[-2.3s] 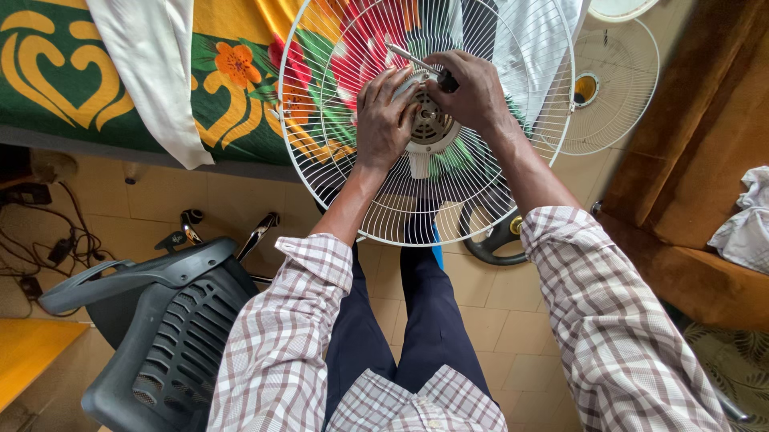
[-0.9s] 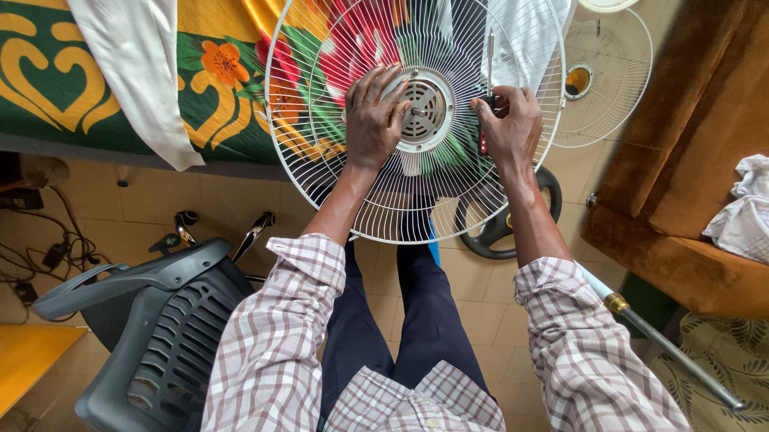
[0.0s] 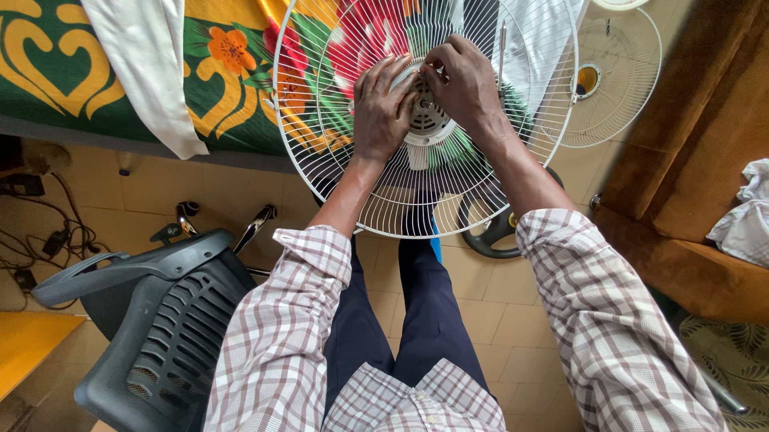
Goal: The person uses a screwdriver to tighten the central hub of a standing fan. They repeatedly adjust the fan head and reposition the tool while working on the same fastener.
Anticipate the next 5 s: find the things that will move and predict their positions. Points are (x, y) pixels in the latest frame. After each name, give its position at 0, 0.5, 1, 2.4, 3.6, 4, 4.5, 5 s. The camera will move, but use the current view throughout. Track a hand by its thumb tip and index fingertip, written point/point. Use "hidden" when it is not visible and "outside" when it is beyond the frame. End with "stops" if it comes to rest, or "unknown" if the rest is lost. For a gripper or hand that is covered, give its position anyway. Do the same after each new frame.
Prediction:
left hand: (417, 96)/(416, 73) (416, 96)/(417, 71) (416, 96)/(416, 74) (413, 98)/(411, 73) (243, 131)/(232, 116) (278, 103)/(273, 87) (276, 99)/(270, 94) (352, 170)/(349, 159)
right hand: (425, 68)/(432, 61) (425, 71)/(430, 53) (423, 68)/(428, 62) (486, 132)/(487, 124) (415, 103)/(414, 95) stops

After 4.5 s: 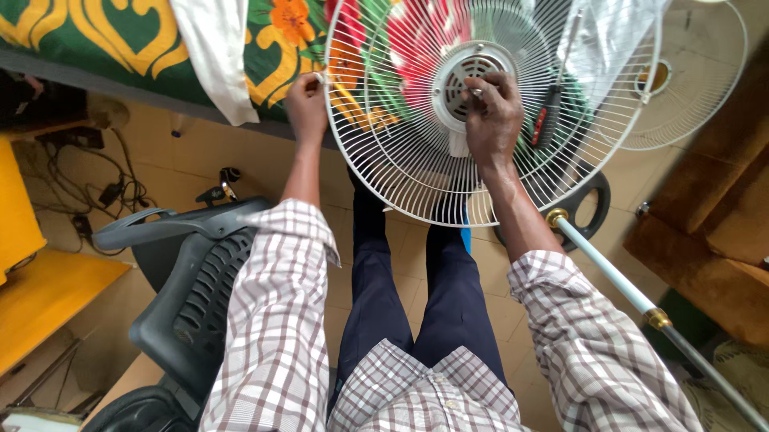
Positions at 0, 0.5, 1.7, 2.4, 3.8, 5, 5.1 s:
left hand: (324, 78)/(318, 73) (397, 158)/(395, 147) (359, 148)/(359, 140) (415, 155)/(412, 143) (471, 116)/(453, 89) (474, 101)/(469, 98) (473, 102)/(468, 99)
right hand: (465, 93)/(467, 83) (466, 96)/(468, 85) (461, 102)/(464, 90) (462, 105)/(465, 92) (555, 120)/(559, 128) (603, 141)/(602, 141) (604, 139)/(603, 139)

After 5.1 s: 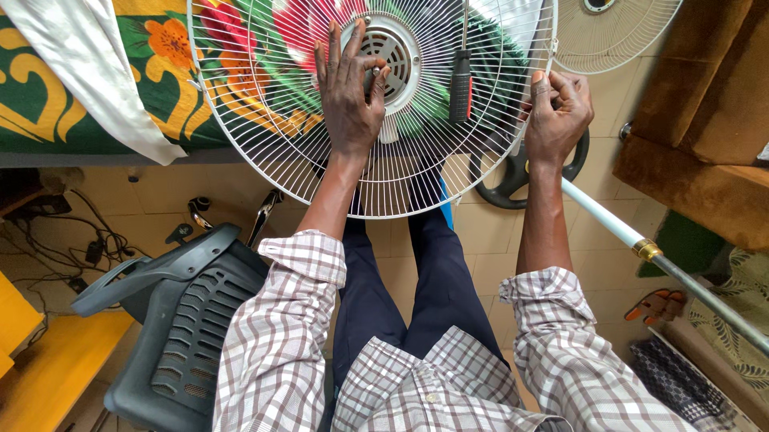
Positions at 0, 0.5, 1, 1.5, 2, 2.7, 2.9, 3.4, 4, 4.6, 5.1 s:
right hand: (538, 72)/(539, 71) (537, 69)/(536, 73) (554, 68)/(551, 71) (429, 66)/(433, 57) (419, 67)/(423, 57) stops

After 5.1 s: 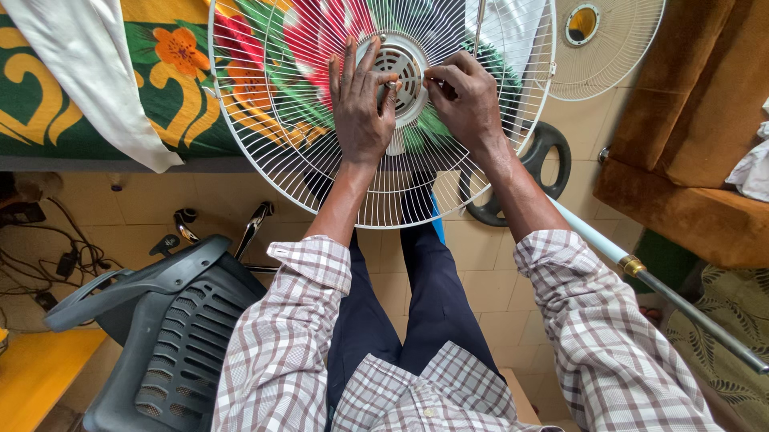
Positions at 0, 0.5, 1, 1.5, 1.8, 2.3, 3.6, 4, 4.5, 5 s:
white fan head with wire grille: (392, 80) (392, 78) (390, 80) (393, 80) (393, 78) (393, 81) (393, 83) (391, 83) (386, 80) (381, 112)
left hand: (395, 82)/(393, 78) (395, 84)/(394, 77) (397, 83)/(393, 79) (398, 83)/(394, 77) (397, 83)/(395, 77) (396, 83)/(394, 77) (400, 86)/(396, 81) (400, 85)/(394, 85) (392, 85)/(382, 88) (386, 113)/(376, 113)
right hand: (425, 83)/(427, 73) (425, 85)/(430, 67) (425, 84)/(429, 75) (425, 86)/(429, 67) (426, 83)/(429, 76) (424, 84)/(431, 66) (424, 82)/(434, 79) (467, 63)/(466, 60) outside outside

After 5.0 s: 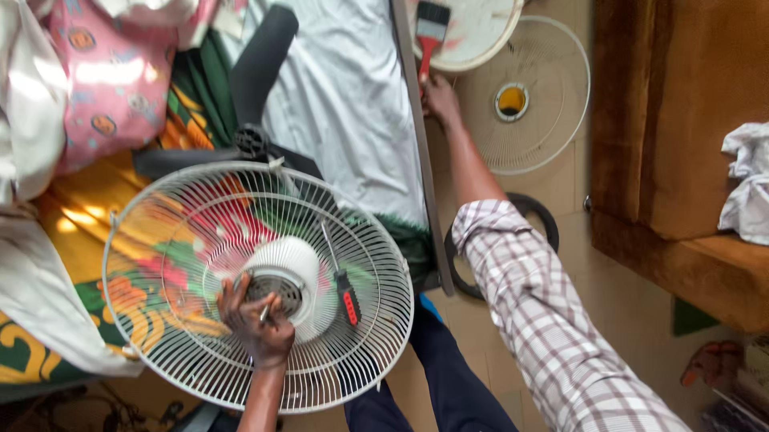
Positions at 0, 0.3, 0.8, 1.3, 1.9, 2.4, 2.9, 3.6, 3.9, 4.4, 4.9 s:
red-handled paintbrush: (429, 38) (446, 50) (440, 102) (253, 209) (347, 256) (388, 287) (347, 237) (224, 150) (218, 333) (163, 239) (223, 321)
white fan head with wire grille: (274, 295) (272, 293) (268, 279) (272, 262) (279, 255) (278, 270) (279, 265) (283, 256) (283, 258) (276, 255) (269, 246)
left hand: (278, 296)/(271, 296) (276, 295)/(267, 299) (269, 279)/(266, 270) (274, 263)/(267, 260) (274, 257)/(272, 256) (277, 268)/(275, 265) (275, 268)/(276, 263) (277, 258)/(273, 249) (289, 260)/(266, 243) (287, 257)/(264, 238) (285, 258)/(265, 235)
right hand: (414, 62)/(416, 74) (428, 76)/(425, 86) (467, 148)/(457, 128) (293, 248)/(270, 229) (352, 267)/(361, 257) (393, 284)/(398, 267) (333, 249)/(371, 243) (234, 171)/(229, 164) (237, 327)/(219, 331) (219, 265)/(163, 272) (228, 314)/(203, 319)

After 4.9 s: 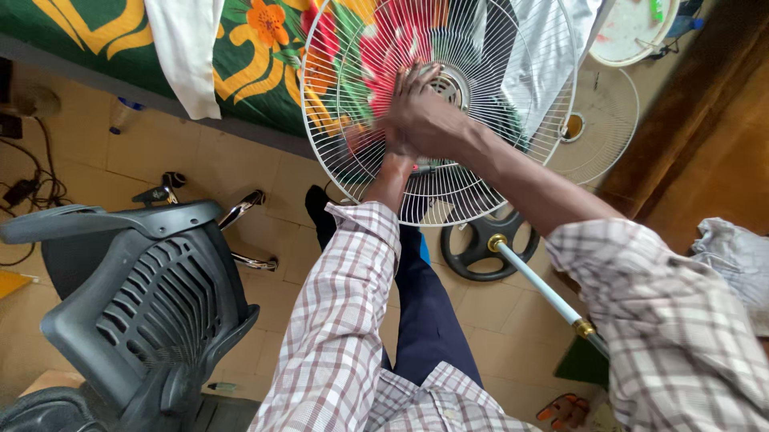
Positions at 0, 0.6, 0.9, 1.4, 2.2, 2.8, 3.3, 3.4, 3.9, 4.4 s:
red-handled paintbrush: (379, 126) (455, 181) (522, 168) (644, 123) (606, 74) (589, 52) (564, 56) (564, 56) hidden hidden
white fan head with wire grille: (437, 94) (430, 100) (431, 101) (424, 98) (422, 98) (424, 105) (425, 101) (421, 102) (433, 97) (436, 97)
left hand: (446, 109)/(437, 84) (438, 103)/(432, 99) (439, 102)/(429, 100) (436, 99)/(425, 101) (429, 98)/(420, 102) (430, 103)/(420, 107) (428, 102)/(420, 104) (425, 103)/(419, 105) (441, 101)/(431, 100) (440, 109)/(438, 99)
right hand: (412, 109)/(390, 101) (460, 202)/(465, 210) (527, 183)/(522, 178) (624, 149)/(632, 138) (632, 110)/(634, 111) (606, 62)/(602, 53) (522, 152)/(517, 148) (509, 171)/(504, 169) (585, 127)/(584, 117) (456, 149)/(458, 140)

